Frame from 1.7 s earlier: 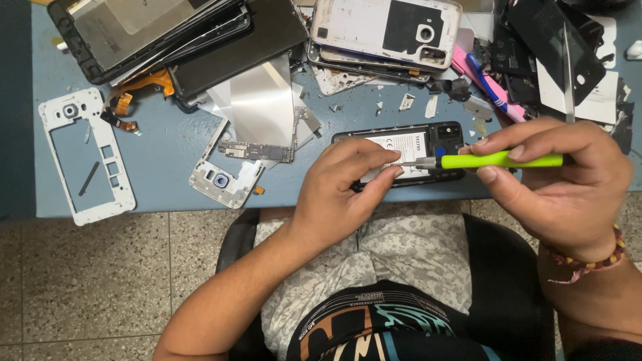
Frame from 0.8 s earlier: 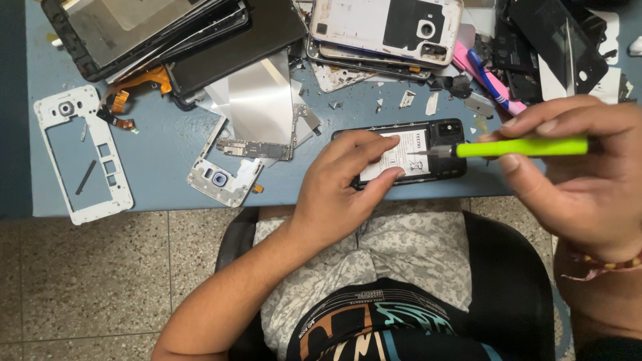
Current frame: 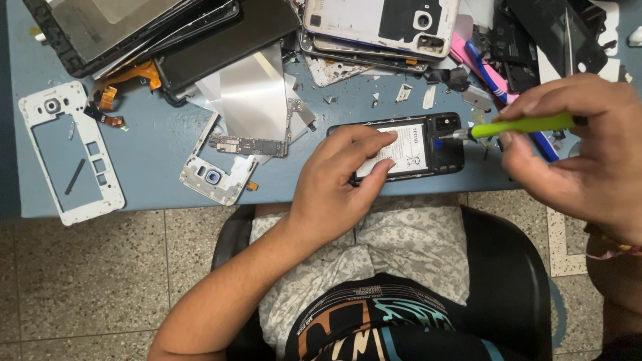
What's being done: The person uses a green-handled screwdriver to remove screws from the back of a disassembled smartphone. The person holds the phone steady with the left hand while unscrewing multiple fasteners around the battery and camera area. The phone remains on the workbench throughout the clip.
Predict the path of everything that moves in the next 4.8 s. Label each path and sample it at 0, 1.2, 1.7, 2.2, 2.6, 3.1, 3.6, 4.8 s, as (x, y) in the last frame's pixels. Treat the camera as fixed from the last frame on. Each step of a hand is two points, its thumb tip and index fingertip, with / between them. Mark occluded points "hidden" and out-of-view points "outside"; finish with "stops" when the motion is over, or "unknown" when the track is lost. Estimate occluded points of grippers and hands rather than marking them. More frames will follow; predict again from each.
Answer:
green-handled screwdriver: (514, 126) (516, 126) (516, 120) (517, 115) (519, 116) (517, 115) (526, 111) (426, 13)
right hand: (506, 146)/(536, 104) (509, 137)/(534, 107) (507, 134)/(525, 106) (507, 132)/(526, 101) (501, 132)/(517, 104) (506, 134)/(517, 99) (515, 127)/(531, 91) (431, 26)/(438, 5)

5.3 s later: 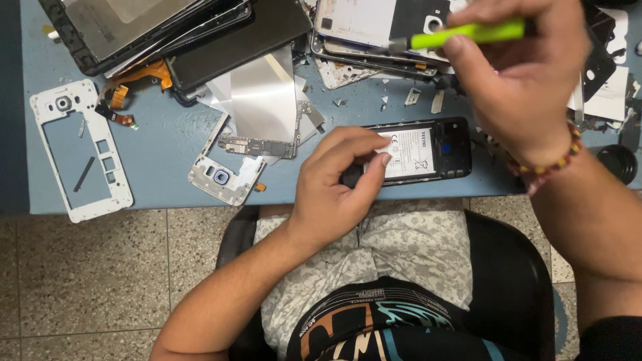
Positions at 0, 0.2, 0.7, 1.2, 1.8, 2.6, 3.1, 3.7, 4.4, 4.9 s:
green-handled screwdriver: (456, 36) (485, 85) (484, 129) (493, 139) (490, 157) (484, 160) (488, 158) (493, 160) (556, 114) (543, 104)
left hand: (383, 160)/(386, 140) (380, 156)/(375, 126) (394, 164)/(389, 131) (392, 163)/(394, 147) (395, 168)/(399, 158) (400, 171)/(401, 158) (404, 174)/(402, 152) (399, 172)/(401, 152) (396, 166)/(392, 128) (377, 157)/(373, 115)
right hand: (462, 46)/(489, 25) (487, 81)/(529, 57) (487, 131)/(531, 104) (498, 141)/(537, 115) (485, 171)/(518, 145) (477, 178)/(512, 155) (481, 175)/(513, 150) (488, 173)/(521, 149) (544, 121)/(576, 89) (533, 111)/(560, 79)

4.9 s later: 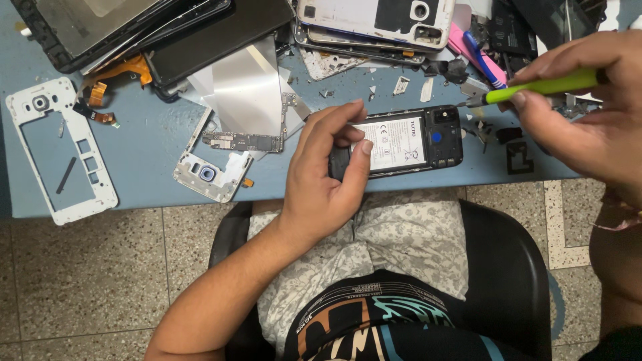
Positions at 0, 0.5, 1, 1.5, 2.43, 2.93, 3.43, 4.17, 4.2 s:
green-handled screwdriver: (532, 88) (515, 88) (514, 88) (516, 88) (517, 88) (512, 89) (508, 88) stops
right hand: (522, 95)/(547, 61) (507, 94)/(536, 60) (507, 96)/(532, 61) (508, 94)/(531, 62) (510, 92)/(534, 63) (504, 95)/(527, 66) (500, 96)/(519, 68) stops

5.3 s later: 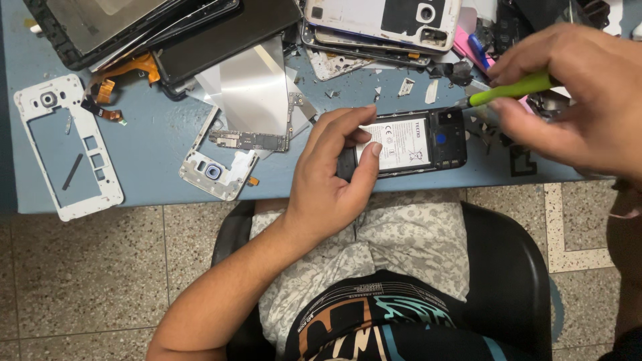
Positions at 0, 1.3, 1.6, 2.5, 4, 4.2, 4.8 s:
right hand: (495, 106)/(513, 80) (501, 99)/(514, 72) (502, 102)/(515, 68) (495, 93)/(512, 59) (492, 94)/(507, 60) (499, 96)/(510, 59) (497, 101)/(504, 78)

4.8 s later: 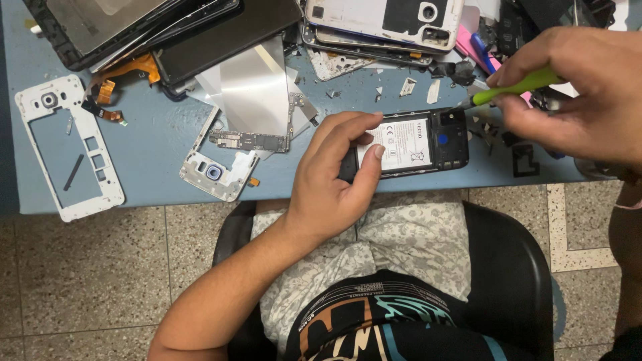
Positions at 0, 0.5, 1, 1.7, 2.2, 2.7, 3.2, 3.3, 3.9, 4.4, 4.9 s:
right hand: (499, 102)/(507, 78) (497, 107)/(509, 88) (498, 101)/(511, 67) (500, 99)/(512, 61) (500, 98)/(512, 66) (501, 100)/(506, 76) (497, 97)/(511, 71) (494, 95)/(513, 65) (490, 97)/(509, 57) (493, 94)/(512, 52) (494, 100)/(503, 55)

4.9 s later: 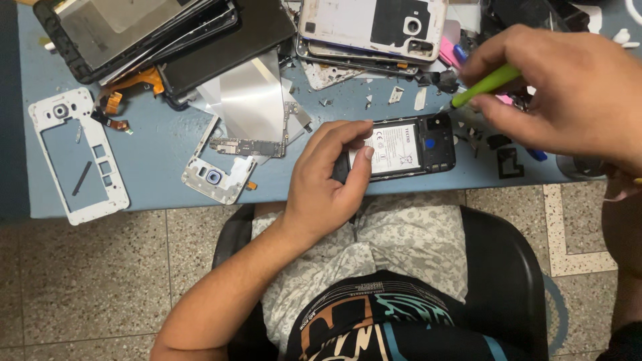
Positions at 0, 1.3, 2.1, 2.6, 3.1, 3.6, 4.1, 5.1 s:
green-handled screwdriver: (485, 84) outside outside outside outside (534, 64) (393, 132) (365, 147)
white phone back cover with black patch: (371, 23) (367, 18) (378, 20) (398, 0) (395, 9) (388, 5) stops
left hand: (368, 152)/(367, 125) (364, 151)/(365, 126) (363, 151)/(365, 132) (376, 170)/(384, 152) (415, 232)/(420, 224) (416, 245)/(426, 236) (344, 198)/(336, 179) (343, 195)/(337, 177)
right hand: (472, 106)/(478, 65) (434, 24)/outside outside outside/(498, 4) outside/(501, 2) (587, 30)/(546, 37) (407, 134)/(405, 111) (359, 168)/(371, 139)

